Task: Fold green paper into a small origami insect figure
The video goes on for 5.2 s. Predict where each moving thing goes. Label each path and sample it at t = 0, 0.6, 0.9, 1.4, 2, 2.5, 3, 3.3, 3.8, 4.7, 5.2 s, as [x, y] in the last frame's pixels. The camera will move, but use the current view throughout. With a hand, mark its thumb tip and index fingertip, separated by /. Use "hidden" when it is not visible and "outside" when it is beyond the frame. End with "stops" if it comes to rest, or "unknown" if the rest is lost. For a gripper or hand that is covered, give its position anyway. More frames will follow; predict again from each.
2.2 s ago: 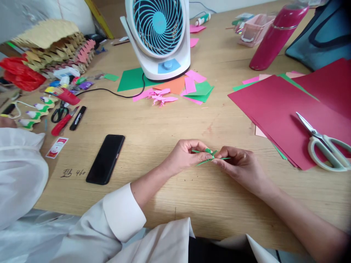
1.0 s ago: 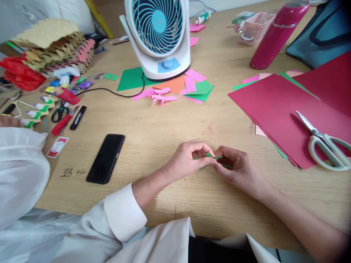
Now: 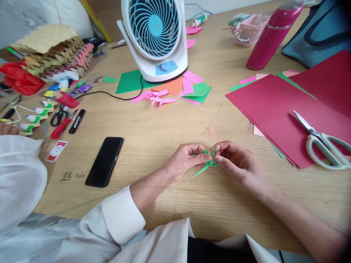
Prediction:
left hand: [215, 157]/[205, 161] [218, 160]/[208, 163] [217, 160]/[207, 163] [219, 162]/[206, 163] [216, 161]/[214, 163] [214, 162]/[215, 161] [210, 161]/[213, 160] [215, 163]/[213, 163] [217, 167]/[215, 167] stops
right hand: [216, 157]/[215, 155] [216, 158]/[215, 159] [215, 157]/[215, 157] [215, 158]/[214, 159] [218, 161]/[215, 160] [215, 159]/[216, 162] [217, 154]/[215, 162] [214, 159]/[217, 166] [213, 167]/[218, 170] stops

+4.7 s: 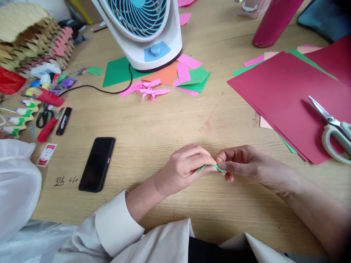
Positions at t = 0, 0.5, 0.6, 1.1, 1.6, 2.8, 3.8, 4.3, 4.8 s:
right hand: [216, 168]/[220, 174] [215, 168]/[220, 174] [215, 171]/[220, 174] [215, 172]/[220, 174] [215, 175]/[218, 174] [218, 171]/[217, 171] [214, 172]/[219, 172] stops

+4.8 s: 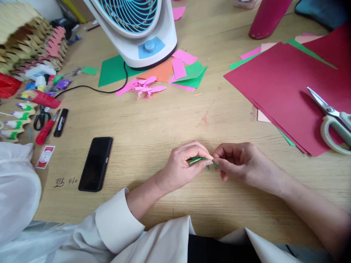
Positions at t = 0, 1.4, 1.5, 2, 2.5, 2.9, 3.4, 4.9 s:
green paper origami insect: [205, 161] [201, 160] [201, 160] [201, 161] [201, 160] [201, 160] [201, 161] [196, 159]
left hand: [214, 163]/[213, 164] [214, 162]/[212, 163] [214, 162]/[212, 163] [215, 163]/[215, 164] [214, 162]/[216, 162] [214, 161]/[213, 162] [212, 160]/[209, 163] [210, 156]/[207, 162]
right hand: [210, 165]/[215, 167] [210, 163]/[215, 165] [210, 163]/[216, 165] [211, 164]/[217, 167] [210, 163]/[216, 166] [212, 162]/[218, 163] [211, 161]/[218, 164] [219, 155]/[220, 159]

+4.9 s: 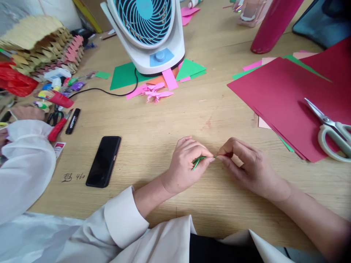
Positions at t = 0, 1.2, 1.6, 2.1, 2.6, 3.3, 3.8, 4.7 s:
green paper origami insect: [201, 159] [202, 153] [202, 155] [201, 155] [200, 157] [201, 160] [201, 154] [211, 154]
left hand: [213, 157]/[210, 162] [212, 155]/[209, 154] [215, 156]/[210, 157] [213, 154]/[208, 156] [211, 155]/[210, 158] [209, 158]/[208, 162] [212, 154]/[210, 155] [198, 147]/[213, 137]
right hand: [222, 156]/[223, 160] [218, 158]/[214, 154] [220, 158]/[216, 159] [221, 157]/[214, 153] [221, 156]/[215, 157] [219, 158]/[211, 158] [215, 158]/[207, 152] [214, 160]/[215, 166]

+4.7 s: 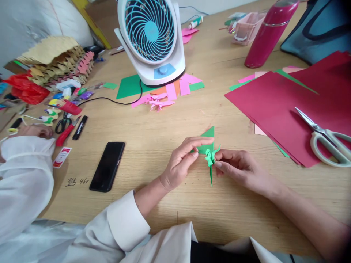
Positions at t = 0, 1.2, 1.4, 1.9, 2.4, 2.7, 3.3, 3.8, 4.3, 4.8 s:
green paper origami insect: [210, 159] [210, 158] [211, 163] [211, 166] [210, 168] [210, 168] [210, 163] [210, 162] [213, 161] [214, 161]
left hand: [198, 152]/[212, 142] [215, 160]/[207, 160] [216, 162]/[208, 162] [217, 164]/[209, 165] [216, 162]/[210, 165] [216, 163]/[209, 165] [218, 165]/[212, 163] [215, 163]/[216, 159] [213, 162]/[215, 160] [212, 162]/[215, 164]
right hand: [213, 163]/[214, 170] [213, 163]/[213, 162] [219, 158]/[216, 148] [217, 159]/[215, 158] [219, 158]/[214, 158] [219, 156]/[214, 158] [215, 162]/[216, 163] [218, 163]/[215, 161] [216, 160]/[217, 163] [216, 158]/[217, 164]

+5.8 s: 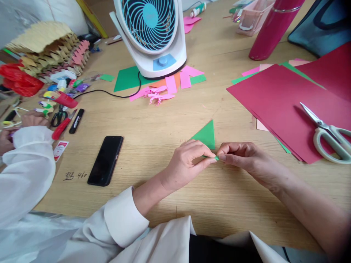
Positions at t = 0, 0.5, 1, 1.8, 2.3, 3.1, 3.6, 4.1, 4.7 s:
right hand: [217, 155]/[219, 162] [218, 157]/[220, 163] [219, 160]/[219, 164] [219, 163]/[222, 168] [218, 161]/[221, 166] [218, 162]/[219, 165] [217, 161]/[218, 165] [216, 161]/[218, 162] [214, 160]/[217, 162]

